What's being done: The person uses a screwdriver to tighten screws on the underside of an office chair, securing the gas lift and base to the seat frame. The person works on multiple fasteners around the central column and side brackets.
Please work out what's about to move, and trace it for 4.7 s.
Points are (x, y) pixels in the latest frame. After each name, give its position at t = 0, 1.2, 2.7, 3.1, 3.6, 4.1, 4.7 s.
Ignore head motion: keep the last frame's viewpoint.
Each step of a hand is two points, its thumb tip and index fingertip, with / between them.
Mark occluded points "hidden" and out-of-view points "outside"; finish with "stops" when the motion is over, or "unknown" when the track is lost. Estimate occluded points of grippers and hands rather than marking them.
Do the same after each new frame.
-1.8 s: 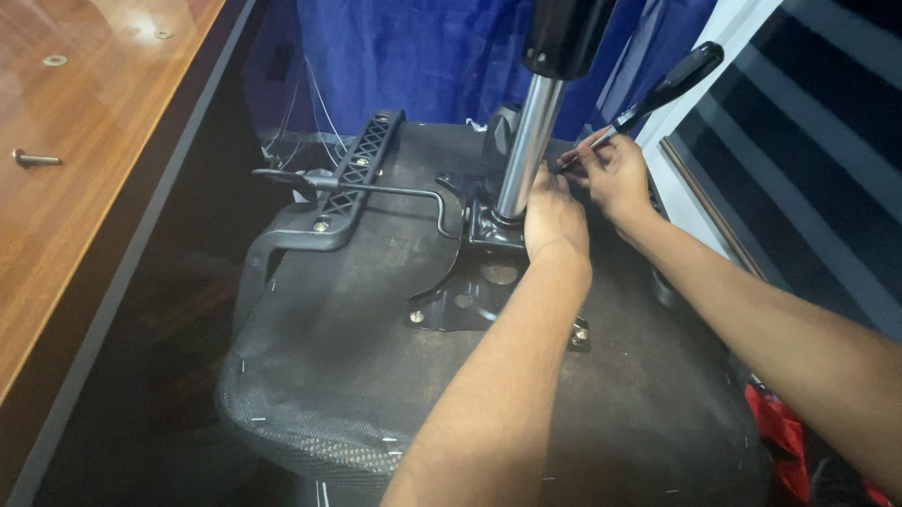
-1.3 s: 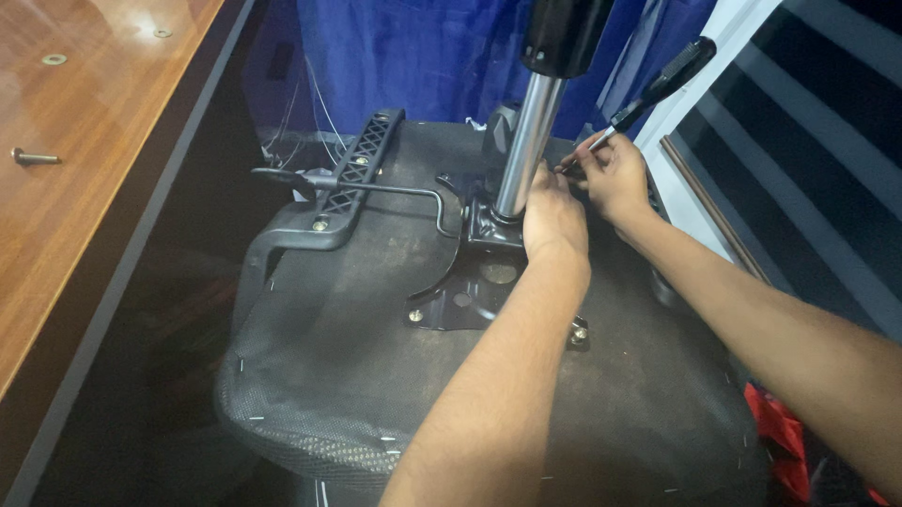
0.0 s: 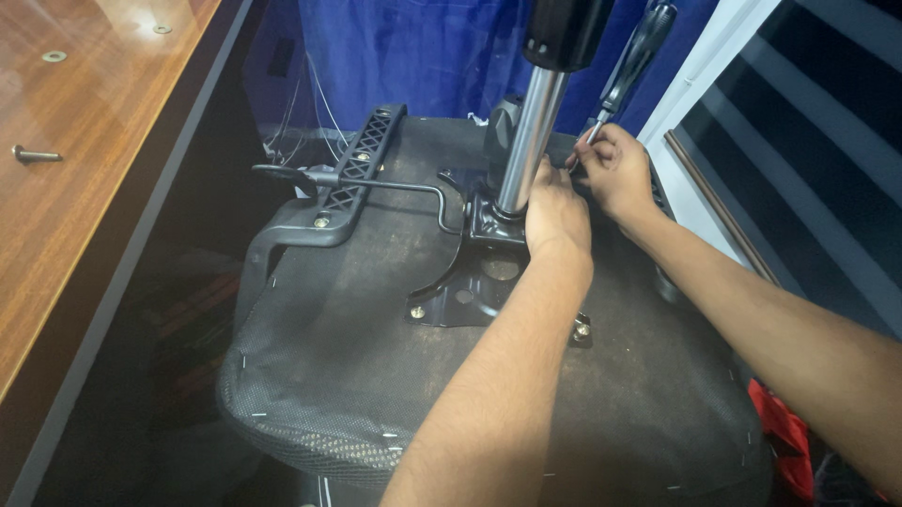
black-handled screwdriver: (617, 93) (615, 79) (624, 53) (612, 54) (614, 54) (609, 47) (610, 47)
left hand: (573, 228)/(560, 193) (618, 110)/(594, 84) (602, 99)/(599, 20) (601, 91)/(598, 49) (622, 92)/(594, 41) (600, 95)/(592, 57) (614, 71)/(591, 39)
right hand: (577, 141)/(578, 145) (582, 149)/(586, 147) (566, 175)/(592, 165) (562, 165)/(583, 171) stops

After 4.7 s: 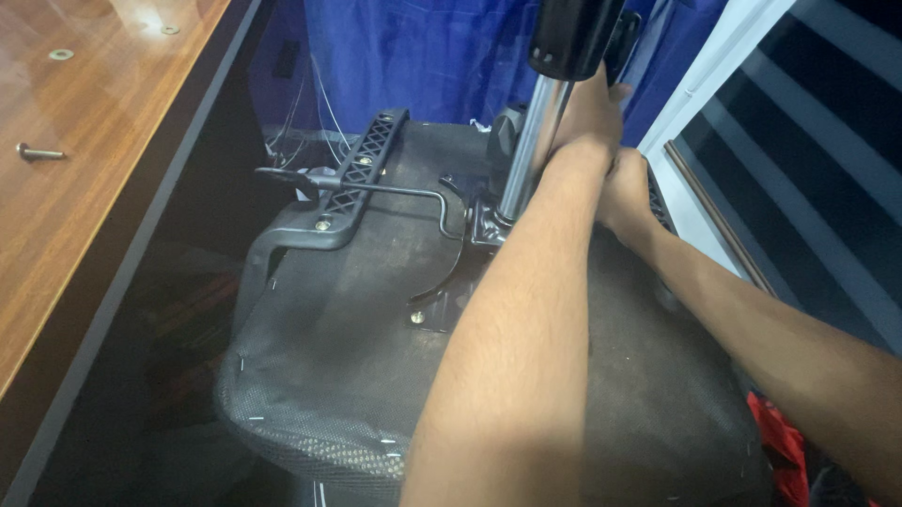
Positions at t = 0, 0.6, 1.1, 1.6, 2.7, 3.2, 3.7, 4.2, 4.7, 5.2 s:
black-handled screwdriver: (619, 59) (626, 56) (620, 62) (603, 74) (625, 98) (611, 98) (618, 92) (620, 101) (614, 94) (610, 90)
left hand: (622, 83)/(600, 51) (612, 105)/(599, 37) (599, 103)/(587, 53) (615, 149)/(580, 67) (600, 157)/(654, 102) (571, 149)/(637, 88) (550, 146)/(626, 98) (533, 142)/(494, 72) (539, 229)/(553, 186) (541, 230)/(545, 211)
right hand: (572, 174)/(586, 175) (566, 180)/(580, 168) (567, 174)/(577, 171) (572, 171)/(571, 162) (583, 158)/(640, 109) (620, 136)/(631, 101) (617, 59)/outside (651, 38)/(640, 13) (642, 36)/(636, 8) (632, 29)/(628, 1)

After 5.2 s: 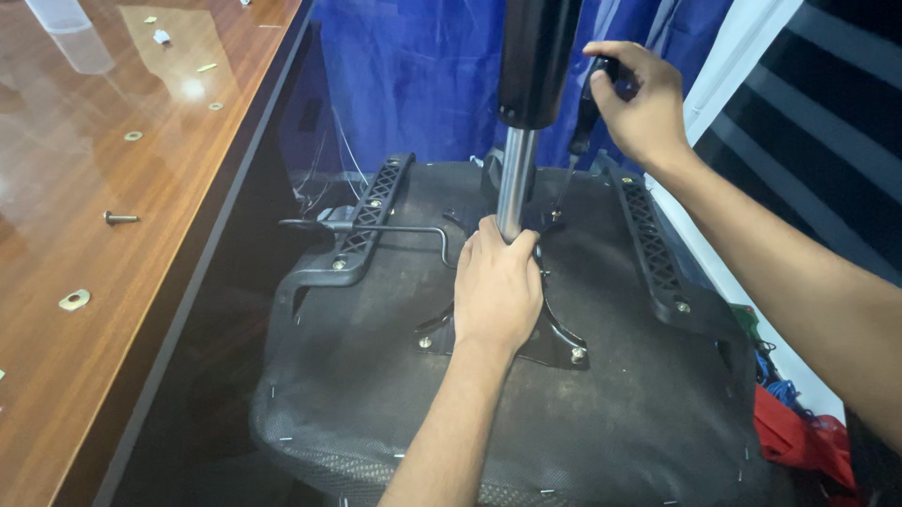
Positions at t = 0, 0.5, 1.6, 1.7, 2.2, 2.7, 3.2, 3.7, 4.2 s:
left hand: (529, 258)/(532, 240) (537, 254)/(531, 242) (558, 280)/(530, 242) (553, 281)/(529, 243) stops
right hand: (596, 73)/(589, 50) (608, 79)/(599, 62) (595, 88)/(596, 82) (616, 61)/(594, 82) (601, 81)/(599, 87) (595, 86)/(597, 88) (587, 92)/(597, 98) (592, 71)/(576, 76) (599, 83)/(584, 86)

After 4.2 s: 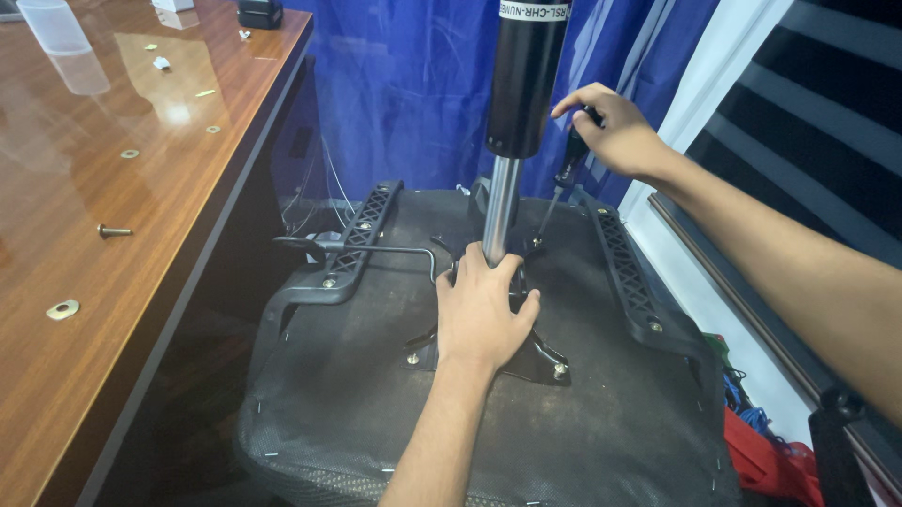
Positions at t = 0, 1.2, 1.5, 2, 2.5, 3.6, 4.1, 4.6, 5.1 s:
right hand: (577, 117)/(563, 120) (567, 116)/(559, 109) (596, 109)/(560, 111) (591, 116)/(587, 132) (577, 114)/(576, 127) (569, 120)/(575, 129) (566, 114)/(573, 107) (568, 108)/(556, 115) (576, 102)/(565, 103)

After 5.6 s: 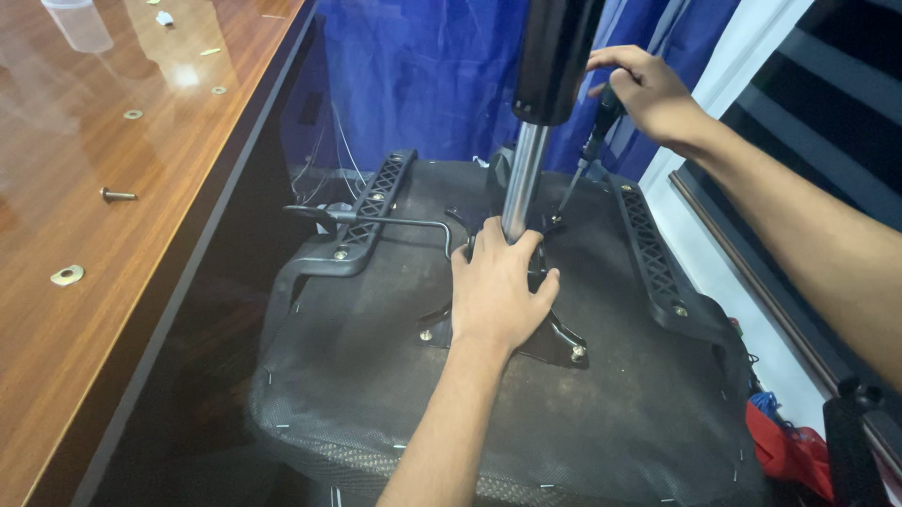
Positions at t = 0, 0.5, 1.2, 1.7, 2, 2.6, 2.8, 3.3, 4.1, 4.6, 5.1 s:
right hand: (612, 71)/(587, 60) (613, 53)/(589, 69) (595, 71)/(593, 55) (599, 71)/(590, 73) (607, 69)/(587, 72) (607, 65)/(592, 62) (593, 84)/(599, 68) (592, 86)/(594, 76) (610, 60)/(588, 85) (594, 73)/(599, 86) (586, 95)/(597, 84)

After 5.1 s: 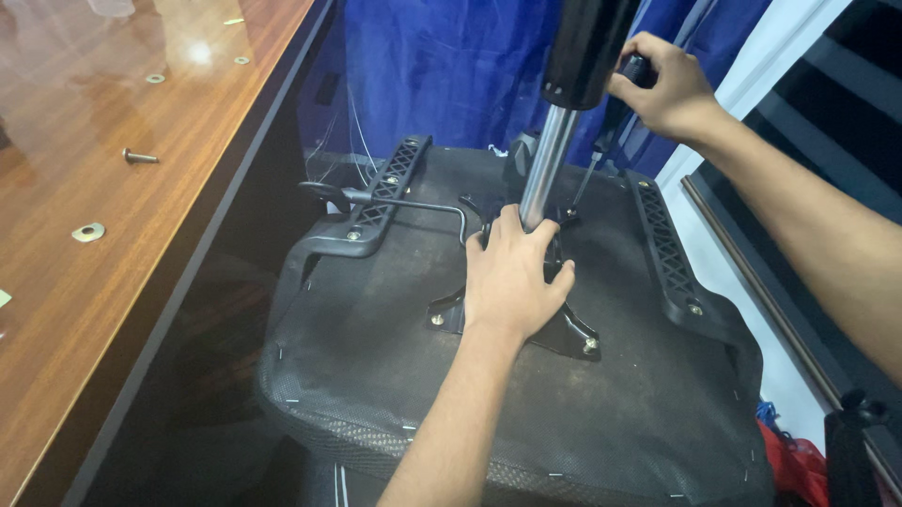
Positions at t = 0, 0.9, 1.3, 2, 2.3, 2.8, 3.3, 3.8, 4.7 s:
right hand: (610, 85)/(622, 75) (617, 62)/(611, 62) (633, 67)/(621, 60) (615, 76)/(619, 57) (628, 53)/(613, 52) (619, 66)/(614, 45) (596, 77)/(599, 60) (624, 74)/(620, 74) (607, 73)/(608, 68)

